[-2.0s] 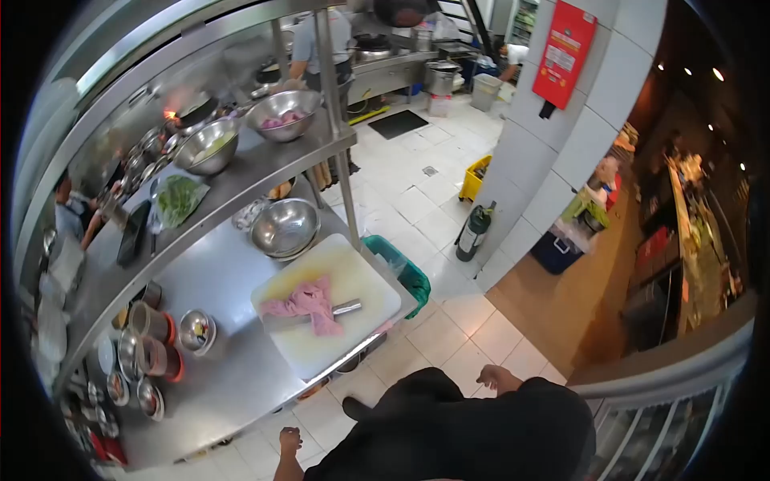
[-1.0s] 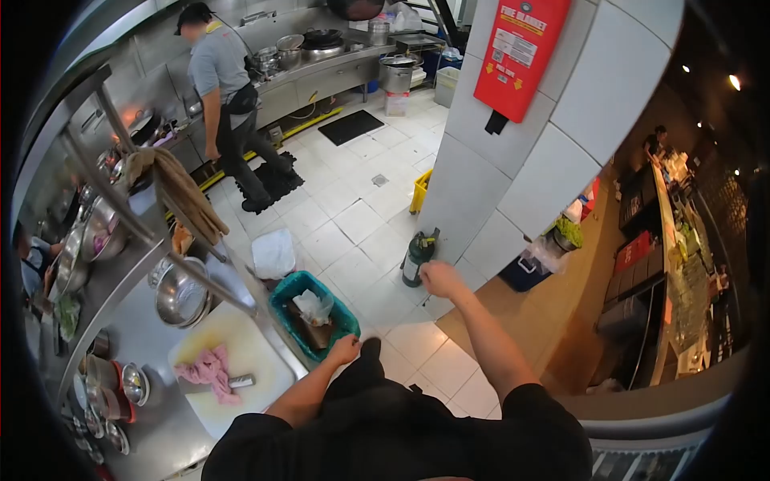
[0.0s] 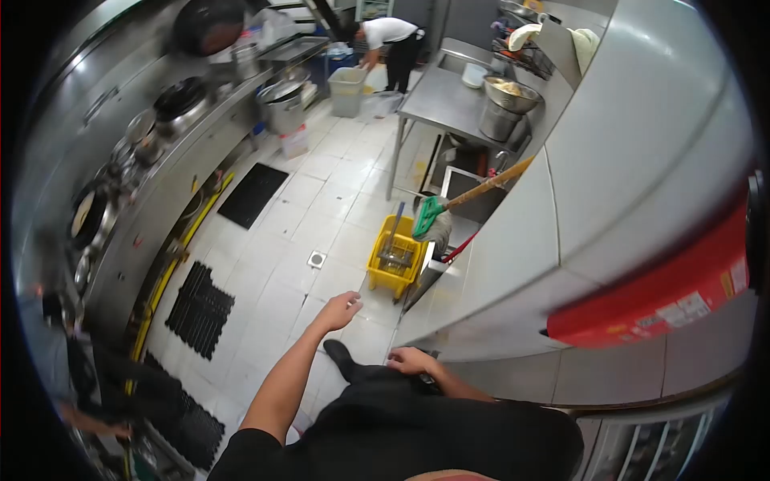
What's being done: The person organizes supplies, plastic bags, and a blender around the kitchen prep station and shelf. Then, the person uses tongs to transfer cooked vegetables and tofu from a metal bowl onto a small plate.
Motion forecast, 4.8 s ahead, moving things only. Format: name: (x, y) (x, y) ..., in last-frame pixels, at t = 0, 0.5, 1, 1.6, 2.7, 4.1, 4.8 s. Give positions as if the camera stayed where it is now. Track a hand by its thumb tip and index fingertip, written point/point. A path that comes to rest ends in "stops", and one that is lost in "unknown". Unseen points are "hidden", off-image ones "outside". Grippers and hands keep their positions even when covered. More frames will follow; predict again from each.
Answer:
left hand: (361, 306)/(358, 300) (236, 321)/(235, 322) (271, 177)/(267, 182) (302, 145)/(297, 150) (403, 84)/(403, 88) (507, 5)/(510, 7) (531, 14)/(534, 15)
right hand: (388, 364)/(389, 360) (343, 219)/(347, 222) (369, 220)/(371, 229) (370, 167)/(375, 175) (450, 50)/(453, 51) (459, 36)/(460, 36) (459, 42)/(460, 42)

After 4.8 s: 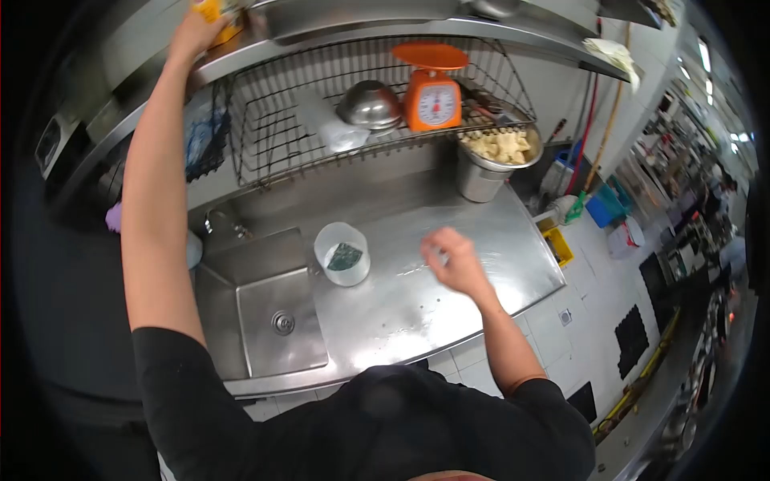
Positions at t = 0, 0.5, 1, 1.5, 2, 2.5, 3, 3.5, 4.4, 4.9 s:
small steel bowl: (369, 106) (357, 106) (359, 104) (348, 79) (436, 278) (463, 268) stops
blue-printed pack of plastic bags: (205, 132) (205, 132) (205, 132) (205, 132) (205, 132) (205, 132) (205, 132) (205, 132) (165, 157) (175, 250)
small folded translucent plastic bundle: (328, 121) (328, 121) (326, 124) (313, 118) (309, 124) (291, 128) (290, 128) (286, 135) stops
left hand: (228, 15)/(206, 24) (185, 17)/(175, 28) (344, 122)/(323, 99) (326, 139)/(313, 107) (308, 139)/(290, 108) (294, 142)/(271, 124) (299, 146)/(274, 124) (248, 121)/(236, 117) (162, 150)/(158, 140) (184, 305)/(179, 287)
right hand: (429, 251)/(428, 245) (374, 117)/(358, 83) (367, 137)/(350, 95) (369, 89)/(350, 67) (447, 290)/(448, 279) (526, 184)/(529, 183) (491, 111)/(491, 106) (488, 109)/(491, 93) (302, 228)/(302, 225) (262, 212)/(262, 199)

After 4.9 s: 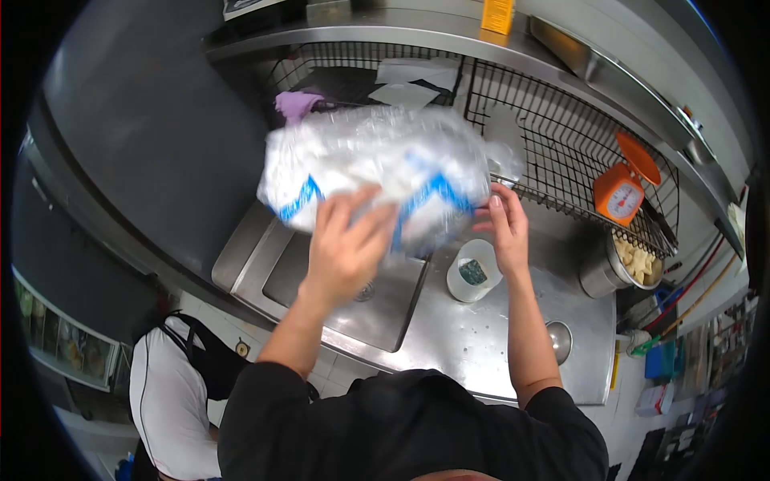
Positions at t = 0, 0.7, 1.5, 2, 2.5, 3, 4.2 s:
blue-printed pack of plastic bags: (379, 178) (390, 423) outside (570, 478) (655, 457) (677, 438) hidden
left hand: (378, 238)/(389, 220) (415, 453)/(414, 449) outside outside (651, 460)/(649, 459) (675, 437)/(677, 433) unknown
right hand: (485, 204)/(482, 192) (382, 393)/(367, 401) outside (590, 453)/(588, 444) (655, 463)/(663, 452) (678, 439)/(679, 439) (714, 388)/(713, 389)

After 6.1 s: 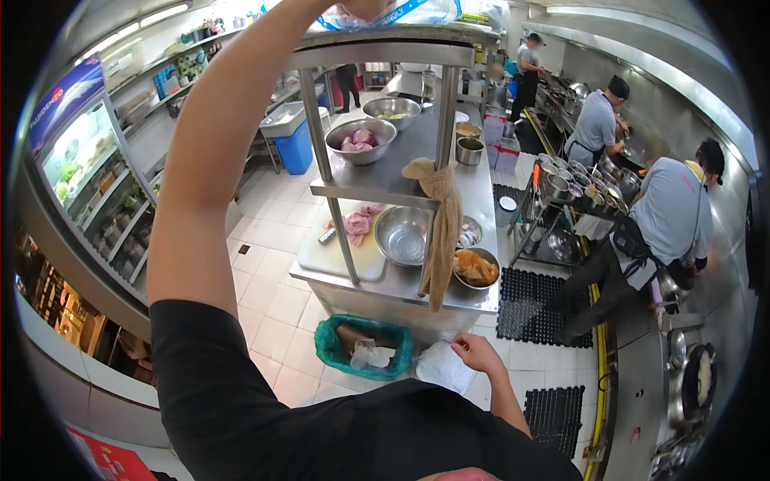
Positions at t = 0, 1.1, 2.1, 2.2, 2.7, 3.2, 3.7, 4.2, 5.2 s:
blue-printed pack of plastic bags: (385, 12) outside hidden hidden hidden hidden hidden hidden hidden
right hand: (454, 347)/(455, 344) (411, 5)/(420, 2) unknown

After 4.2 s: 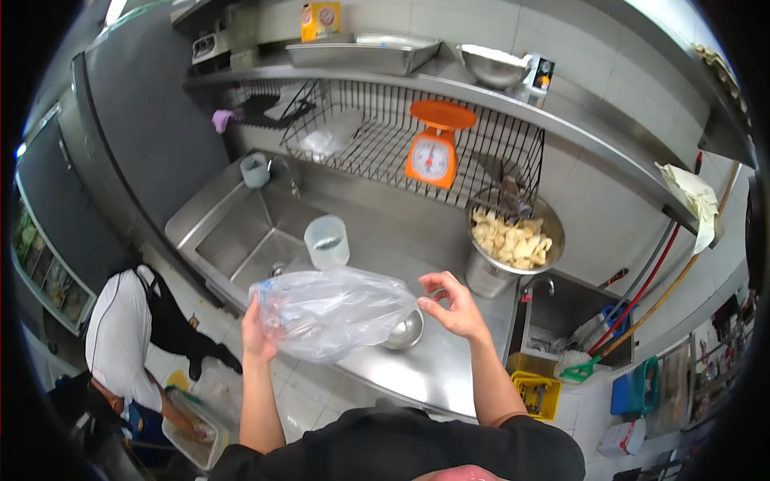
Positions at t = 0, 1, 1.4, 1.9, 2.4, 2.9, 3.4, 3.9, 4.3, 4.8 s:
yellow baking soda box: (321, 22) (321, 22) (309, 39) (218, 114) (346, 120) (393, 132) (369, 118) stops
large clear plastic bag: (334, 313) (281, 245) (303, 287) (347, 309) (375, 315) (438, 276) (467, 194) (480, 169) (442, 110) (419, 127)
left hand: (254, 293)/(272, 294) (276, 33)/(272, 33) (309, 30)/(305, 28) (205, 125)/(206, 111) (340, 117)/(338, 116) (405, 154)/(382, 133) (419, 151)/(416, 115) (496, 121)/(504, 115) (416, 72)/(419, 71) (368, 147)/(370, 143)
right hand: (421, 302)/(421, 283) (297, 250)/(311, 235) (316, 299)/(334, 288) (359, 315)/(379, 314) (398, 313)/(407, 320) (479, 260)/(481, 269) (479, 145)/(502, 144) (431, 191)/(463, 162) (475, 134)/(480, 121) (461, 166)/(458, 160)

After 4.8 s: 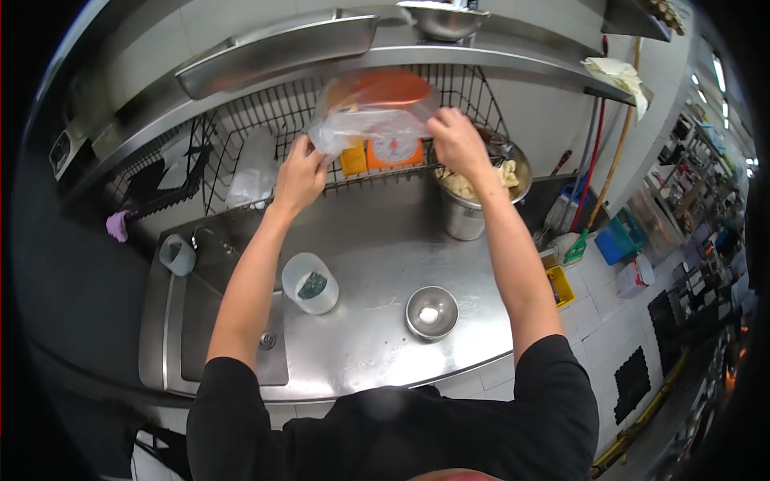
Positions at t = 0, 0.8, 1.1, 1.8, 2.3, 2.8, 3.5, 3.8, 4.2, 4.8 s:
large clear plastic bag: (375, 111) (377, 125) (381, 128) (383, 122) (382, 122) (384, 122) (387, 103) (376, 101) (374, 104) (375, 120)
white mug with black and orange print: (464, 3) (464, 3) (464, 3) (484, 14) (601, 61) (462, 197) (389, 162) (381, 155) (375, 152) (384, 145)
left hand: (323, 160)/(321, 154) (343, 168)/(328, 160) (332, 164)/(313, 141) (359, 163)/(337, 157) (352, 162)/(336, 148) (378, 178)/(352, 141) (368, 102)/(366, 99) (366, 124)/(361, 125) (358, 147)/(350, 138) (364, 174)/(357, 169)
right hand: (439, 134)/(435, 128) (420, 156)/(420, 149) (516, 47)/(511, 51) outside/(489, 6) (630, 55)/(610, 47) (481, 184)/(474, 161) (392, 137)/(395, 138) (370, 130)/(392, 125) (364, 140)/(389, 129) (427, 157)/(417, 152)

